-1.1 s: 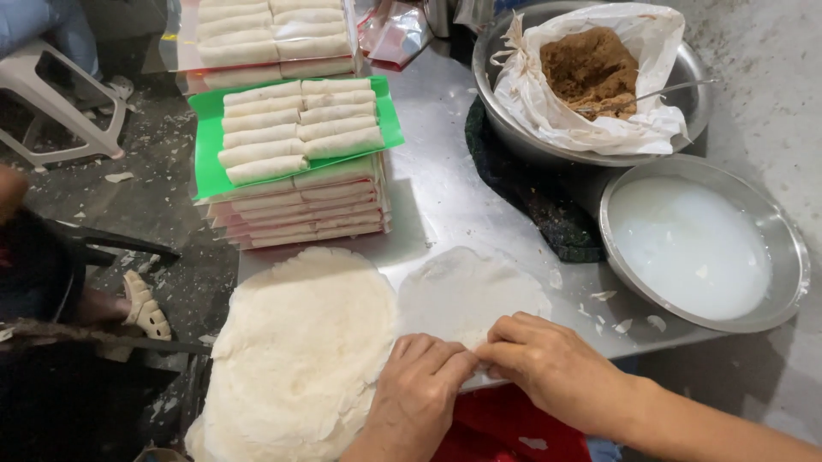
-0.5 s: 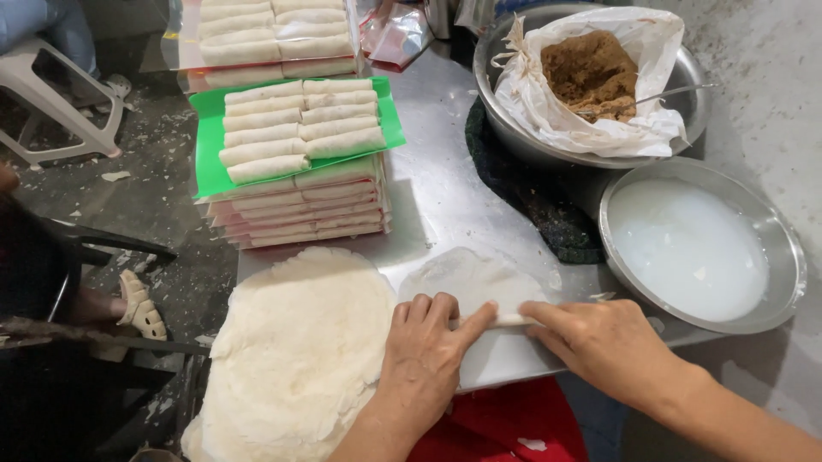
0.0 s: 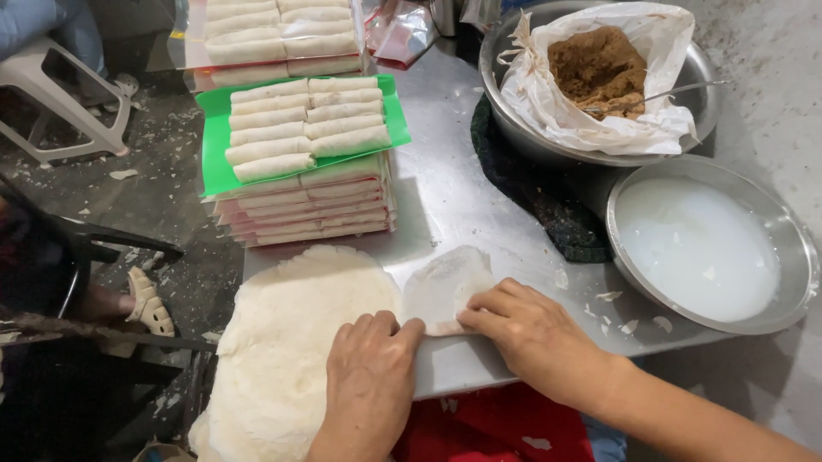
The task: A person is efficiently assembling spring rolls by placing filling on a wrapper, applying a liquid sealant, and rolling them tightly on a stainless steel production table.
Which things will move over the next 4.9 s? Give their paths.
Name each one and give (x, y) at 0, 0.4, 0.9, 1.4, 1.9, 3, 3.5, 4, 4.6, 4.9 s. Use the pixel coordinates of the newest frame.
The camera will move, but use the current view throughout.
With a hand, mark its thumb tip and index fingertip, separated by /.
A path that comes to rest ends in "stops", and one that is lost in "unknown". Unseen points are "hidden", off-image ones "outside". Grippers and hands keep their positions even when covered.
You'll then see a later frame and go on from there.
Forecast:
spring roll in thin white wrapper: (448, 305) (468, 306) (466, 299) (468, 288) (464, 274) (454, 228) (358, 149) (347, 154) (483, 263) (522, 340)
green plastic sheet with spring rolls: (306, 130) (306, 130) (306, 130) (306, 130) (306, 130) (306, 130) (306, 130) (304, 126) (429, 225) (474, 308)
left hand: (396, 343)/(409, 346) (437, 346)/(467, 324) (456, 325)/(455, 319) (425, 301)/(442, 303) (431, 280)/(433, 280) (435, 208)/(428, 189) (321, 192)/(324, 185) (319, 160)/(300, 160) (288, 280)/(254, 236) (430, 352)/(408, 293)
right hand: (489, 326)/(461, 321) (488, 340)/(474, 323) (490, 299)/(488, 308) (502, 285)/(480, 288) (484, 263)/(483, 274) (470, 244)/(471, 226) (385, 144)/(380, 134) (362, 144)/(372, 115) (522, 240)/(508, 221) (582, 325)/(570, 287)

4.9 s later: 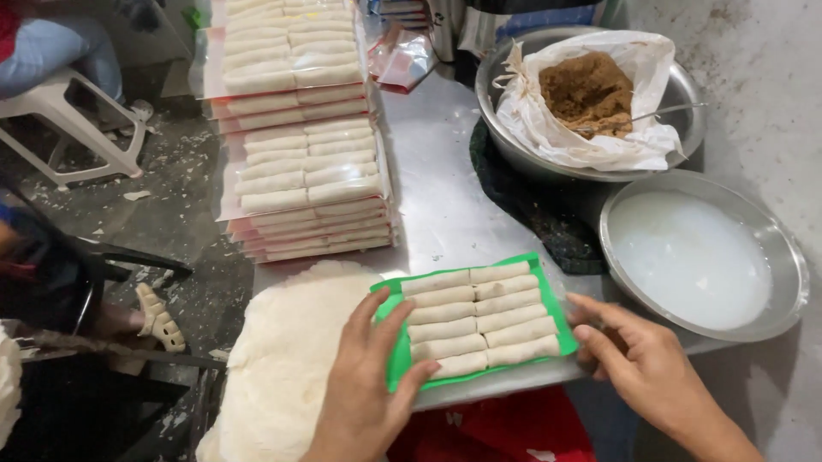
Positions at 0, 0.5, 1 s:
spring roll in thin white wrapper: (523, 350) (509, 348) (501, 348)
green plastic sheet with spring rolls: (477, 321) (471, 316) (461, 315)
left hand: (434, 362)/(412, 306) (484, 354)/(453, 286) (425, 321)/(398, 270)
right hand: (582, 336)/(570, 299) (504, 355)/(492, 283) (500, 295)/(495, 240)

